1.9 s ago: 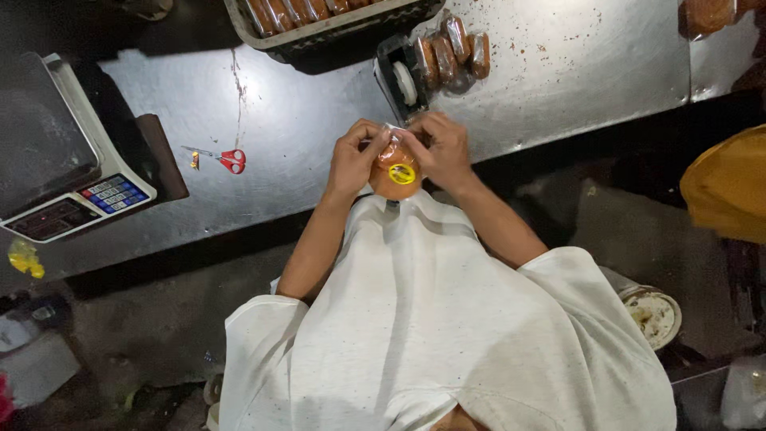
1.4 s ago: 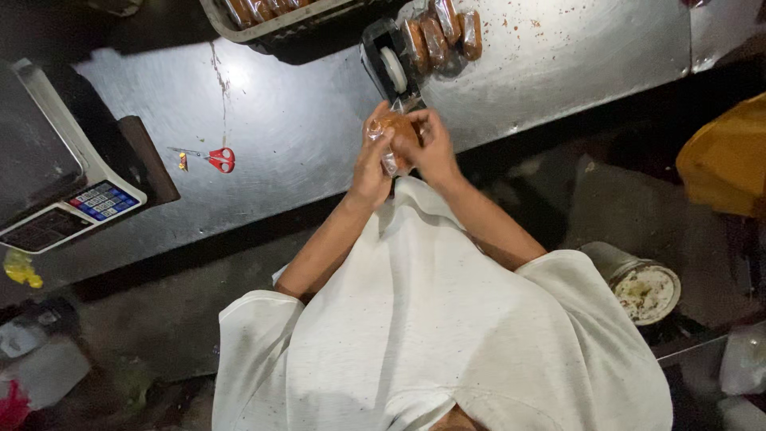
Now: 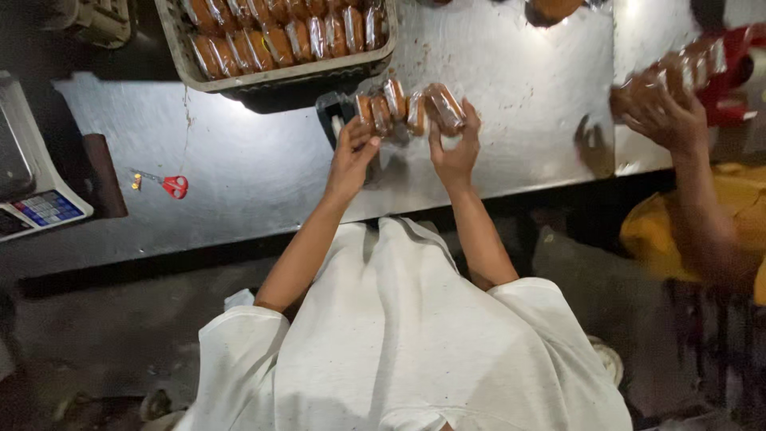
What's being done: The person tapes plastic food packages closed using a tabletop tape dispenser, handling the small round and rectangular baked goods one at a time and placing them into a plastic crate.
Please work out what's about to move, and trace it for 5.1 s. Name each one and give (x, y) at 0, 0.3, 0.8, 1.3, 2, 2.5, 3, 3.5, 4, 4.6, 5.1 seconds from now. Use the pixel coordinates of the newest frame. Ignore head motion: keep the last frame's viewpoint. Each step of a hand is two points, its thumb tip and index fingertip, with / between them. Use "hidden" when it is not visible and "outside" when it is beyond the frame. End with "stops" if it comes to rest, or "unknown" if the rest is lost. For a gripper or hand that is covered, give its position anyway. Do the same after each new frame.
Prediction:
round wrapped pastry: (445, 108) (408, 87) (379, 91) (429, 95) outside hidden hidden hidden hidden hidden hidden
bunch of wrapped pastries: (389, 108) (367, 99) (353, 105) (367, 101) outside outside outside outside stops
left hand: (377, 140)/(360, 116) (379, 136)/(341, 102) (374, 123)/(328, 97) (385, 144)/(323, 97) outside outside outside outside outside (339, 51)/(326, 10) (358, 47)/(342, 9)
right hand: (432, 126)/(466, 102) (394, 111)/(414, 71) (377, 118)/(380, 69) (394, 128)/(432, 65) outside (298, 38)/outside (306, 44)/(321, 12) (304, 35)/(317, 16) (280, 50)/(289, 8) outside outside

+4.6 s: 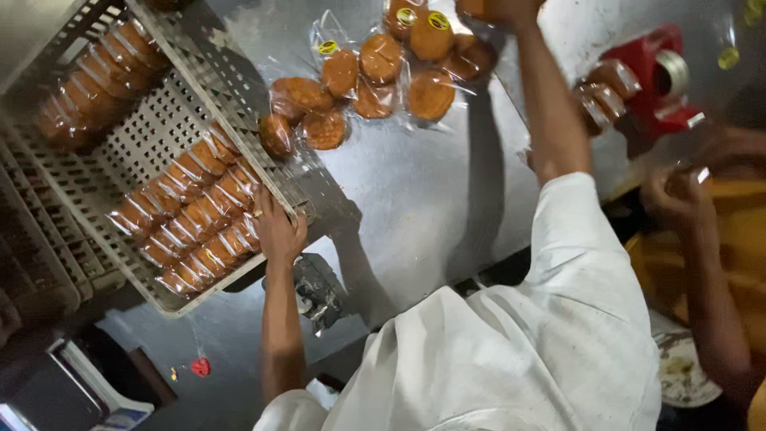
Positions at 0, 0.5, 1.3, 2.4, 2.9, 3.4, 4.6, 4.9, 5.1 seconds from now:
round wrapped pastry: hidden hidden (398, 183) (348, 300) (370, 300) (356, 320) (348, 328) (355, 318) (349, 317)
round wrapped pastry: hidden hidden (429, 143) (389, 213) stops
left hand: (300, 213)/(274, 186) (315, 206)/(286, 182) (336, 259)/(306, 242) (314, 292)/(334, 276) (345, 279)/(355, 266) (314, 310)/(328, 281) (352, 319)/(342, 302) (352, 300)/(349, 295) (340, 305)/(341, 301)
right hand: (559, 10)/outside (472, 20)/(486, 2) (370, 174)/(387, 117) (357, 302)/(361, 286) (374, 282)/(374, 279) (364, 295)/(372, 296) (353, 319)/(343, 315) (346, 292)/(345, 282) (347, 303)/(344, 296)

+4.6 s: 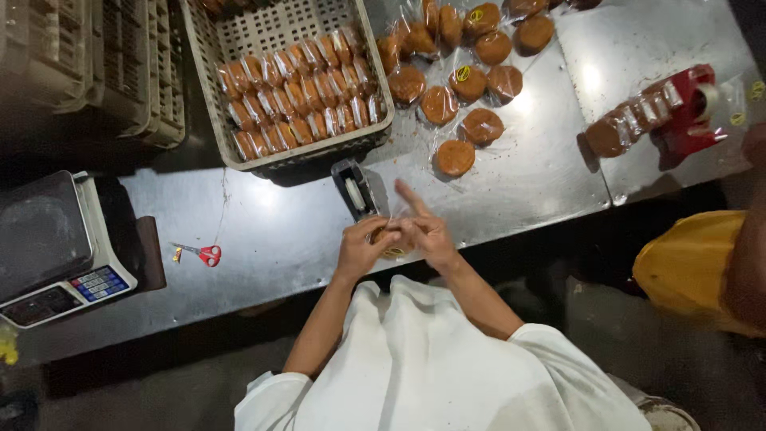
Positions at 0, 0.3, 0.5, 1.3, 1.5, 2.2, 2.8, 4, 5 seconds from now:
round wrapped pastry: (394, 241) (403, 226) (407, 208) (353, 231) (354, 233) (353, 230) (340, 248) (360, 162) (344, 180)
round wrapped pastry: (455, 157) (455, 157) (455, 157) (455, 157) (455, 157) (455, 157) (455, 157) (431, 182) (374, 234)
left hand: (398, 236)/(392, 220) (394, 231)/(390, 229) (390, 223)/(390, 221) (365, 230)/(358, 214) (354, 230)/(356, 213) (363, 241)/(356, 215) (384, 257)/(383, 225) (395, 224)/(382, 193) (367, 223)/(366, 219)
right hand: (408, 224)/(397, 222) (398, 212)/(398, 205) (401, 217)/(399, 210) (373, 246)/(374, 224) (369, 232)/(377, 214) (393, 228)/(399, 229) (374, 241)/(395, 229) (420, 188)/(431, 179) (375, 225)/(384, 198)

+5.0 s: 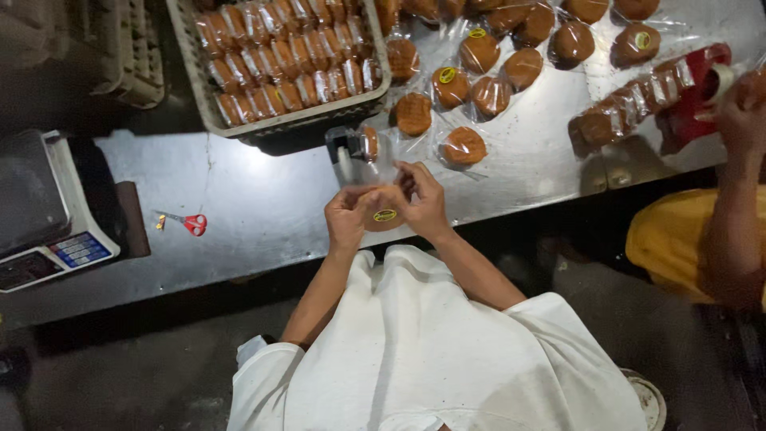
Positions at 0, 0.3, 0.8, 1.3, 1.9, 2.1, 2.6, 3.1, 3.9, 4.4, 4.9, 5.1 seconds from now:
round wrapped pastry: (383, 208) (380, 210) (384, 219) (384, 219) (380, 223) (383, 235) (390, 232) (369, 229) (314, 218) (372, 194) (406, 134) (395, 132)
left hand: (374, 196)/(373, 191) (362, 186)/(372, 187) (364, 189)/(377, 184) (358, 191)/(376, 184) (370, 198)/(350, 181) (387, 212)/(389, 204) (377, 204)/(371, 194) (372, 201)/(362, 191) (318, 214)/(318, 194) (388, 215)/(381, 172) (329, 178)/(339, 166) (338, 183)/(348, 174)
right hand: (384, 199)/(394, 169) (399, 194)/(404, 179) (399, 192)/(403, 190) (411, 182)/(413, 186) (385, 193)/(380, 188) (397, 201)/(384, 201) (393, 206)/(395, 200) (379, 224)/(372, 203) (362, 210)/(370, 209) (379, 195)/(398, 192) (401, 152)/(417, 131) (388, 152)/(402, 133)

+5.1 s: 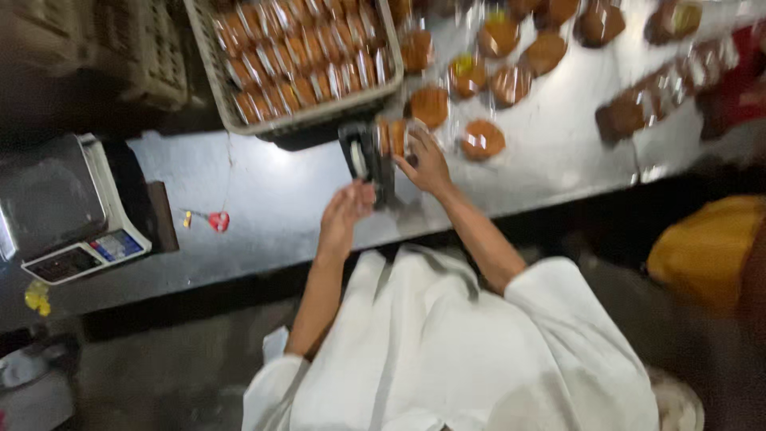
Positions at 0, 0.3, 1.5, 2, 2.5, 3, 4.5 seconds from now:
round wrapped pastry: (399, 138) (362, 151) stops
round wrapped pastry: (429, 107) (407, 109) (314, 239) (337, 226) (356, 219) (360, 229) (360, 235)
left hand: (345, 189)/(356, 180) (366, 192)/(367, 183) (365, 200)/(376, 196) (364, 196)/(376, 191) (368, 202)/(379, 195) (351, 199)/(371, 190) (369, 214)/(363, 204)
right hand: (396, 157)/(409, 138) (419, 126)/(420, 114) (387, 202)/(391, 180) (391, 200)/(399, 188) (392, 200)/(395, 198) (404, 192)/(406, 182) (380, 215)/(380, 210)

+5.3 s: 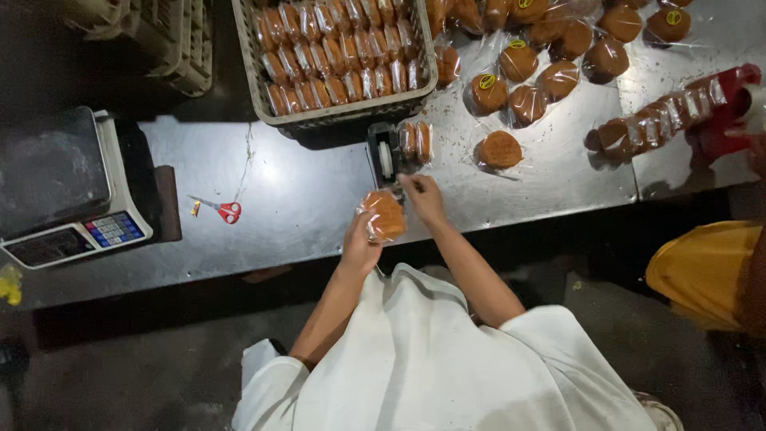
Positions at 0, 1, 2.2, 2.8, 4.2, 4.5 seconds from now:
round wrapped pastry: (382, 215) (397, 217) (411, 137) stops
round wrapped pastry: (499, 150) (499, 150) (394, 202) (380, 200) (383, 219) (367, 210)
left hand: (372, 211)/(378, 192) (386, 208)/(400, 202) (412, 215)/(405, 189) (366, 181)/(376, 173) (383, 201)/(382, 200) (372, 209)/(360, 189)
right hand: (401, 179)/(405, 182) (398, 224)/(406, 193) (461, 191)/(451, 159) (409, 174)/(411, 169) (391, 203)/(399, 213) (381, 222)/(384, 200)

